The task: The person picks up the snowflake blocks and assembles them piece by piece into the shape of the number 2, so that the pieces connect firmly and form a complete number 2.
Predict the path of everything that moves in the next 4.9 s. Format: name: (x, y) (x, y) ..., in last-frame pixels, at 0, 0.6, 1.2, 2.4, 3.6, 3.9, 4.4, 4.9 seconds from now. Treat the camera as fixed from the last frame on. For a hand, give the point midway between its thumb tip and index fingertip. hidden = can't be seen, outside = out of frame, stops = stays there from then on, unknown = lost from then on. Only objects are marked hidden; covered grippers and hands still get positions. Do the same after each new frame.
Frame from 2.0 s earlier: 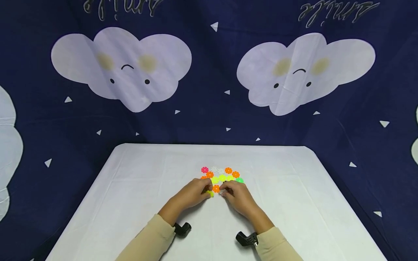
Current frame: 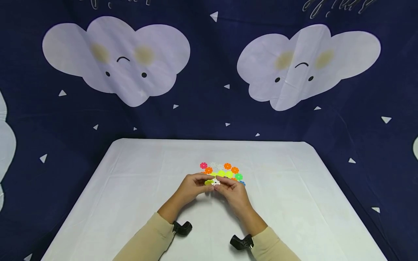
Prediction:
yellow snowflake block: (208, 183) (206, 175) (200, 173) (200, 173) (203, 175) (204, 173) (200, 179) (198, 179)
white snowflake block: (216, 182) (212, 181) (206, 175) (207, 176) (208, 179) (210, 176) (207, 181) (206, 179)
left hand: (215, 184) (213, 183) (209, 177) (209, 178) (212, 181) stops
right hand: (216, 183) (214, 183) (221, 180) (217, 181) (215, 182) (216, 180) (213, 181) (244, 175)

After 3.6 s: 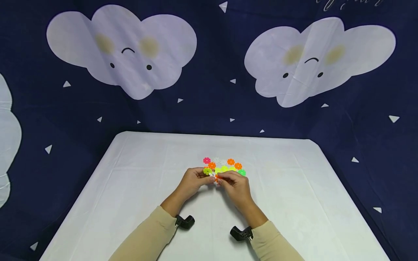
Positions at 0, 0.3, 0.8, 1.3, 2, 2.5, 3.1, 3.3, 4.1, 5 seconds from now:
blue snowflake block: (246, 180) (246, 180) (246, 180) (246, 180) (246, 179) (223, 179) (221, 178) stops
right hand: (219, 178) (220, 176) (217, 178) (248, 172) (245, 180) (222, 181) (220, 179) (220, 180) (221, 180) (239, 178)

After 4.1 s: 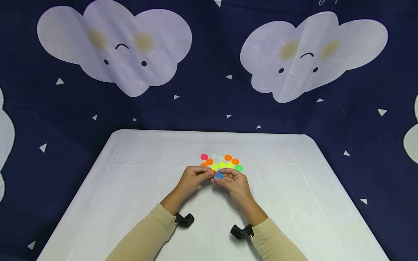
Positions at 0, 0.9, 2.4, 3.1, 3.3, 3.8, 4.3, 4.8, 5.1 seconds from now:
yellow snowflake block: hidden hidden hidden (201, 179) (201, 180) (199, 181) (199, 182) (198, 190) (197, 188)
orange snowflake block: (213, 173) hidden hidden hidden hidden hidden hidden (206, 179) (203, 175)
orange snowflake block: hidden (234, 172) (225, 174) (224, 176) (222, 175) (221, 179) (220, 179) (219, 182) (217, 176)
right hand: (218, 176) (236, 174) (227, 176) (226, 178) (224, 178) (223, 180) (222, 180) (222, 182) (225, 176)

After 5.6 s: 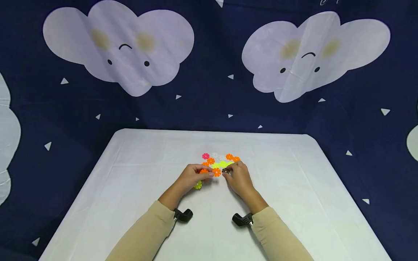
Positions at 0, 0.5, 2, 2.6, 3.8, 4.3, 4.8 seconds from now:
yellow snowflake block: (198, 186) (197, 184) (199, 188) (199, 190) (200, 169) (185, 173) (188, 171)
white snowflake block: hidden hidden hidden hidden (206, 165) (191, 171) (193, 167)
orange snowflake block: (204, 172) (203, 170) (205, 178) (205, 180) (212, 161) (197, 167) (199, 163)
blue snowflake block: (210, 173) hidden hidden (210, 177) (218, 163) (205, 169) (205, 166)
orange snowflake block: (216, 172) (216, 170) (216, 172) (216, 173) (224, 165) (211, 169) (212, 162)
dark brown snowflake block: (225, 170) (223, 174) (222, 174) (222, 175) (224, 171) (217, 170) (218, 167)
right hand: (225, 172) (224, 175) (222, 175) (222, 177) (226, 171) (214, 177) (214, 176)

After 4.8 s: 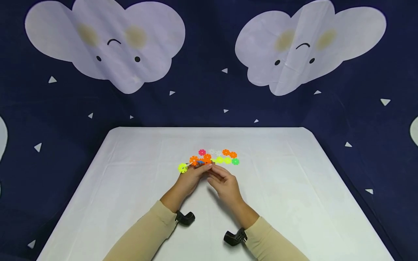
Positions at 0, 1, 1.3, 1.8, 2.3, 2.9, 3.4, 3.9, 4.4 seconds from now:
yellow snowflake block: (183, 168) (180, 159) (179, 161) (179, 161) (180, 161) (181, 161) (183, 162) (181, 162) (175, 164)
white snowflake block: (188, 165) (186, 157) (185, 158) (185, 158) (186, 158) (187, 157) (188, 158) (187, 159) (179, 159)
orange snowflake block: (194, 160) (191, 153) (190, 154) (190, 154) (191, 154) (192, 154) (193, 154) (192, 156) (184, 154)
blue snowflake block: (201, 162) (198, 156) (197, 157) (197, 157) (197, 156) (198, 156) (199, 156) (198, 156) (191, 155)
orange snowflake block: (207, 159) (206, 158) (204, 158) (204, 158) (205, 157) (205, 157) (206, 157) (205, 158) (197, 154)
green snowflake block: (235, 162) (232, 163) (218, 167) (211, 170) (210, 169) (211, 169) (213, 167) (213, 168) (206, 163)
left hand: (214, 165) (208, 162) (207, 160) (206, 160) (208, 161) (210, 163) (212, 163) (211, 163) (205, 158)
right hand: (210, 173) (233, 163) (221, 166) (212, 171) (211, 171) (213, 170) (214, 169) (214, 169) (228, 163)

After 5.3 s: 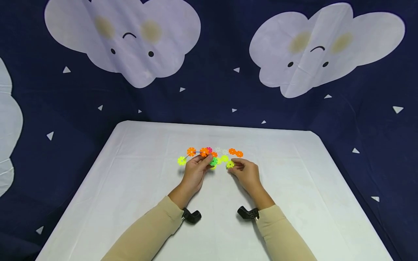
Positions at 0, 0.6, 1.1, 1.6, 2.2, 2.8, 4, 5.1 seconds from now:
yellow snowflake block: (230, 165) (215, 166) (217, 165) (217, 165) (213, 167) (214, 168) stops
right hand: (230, 166) (217, 166) (218, 166) (218, 166) (214, 169) (214, 170) stops

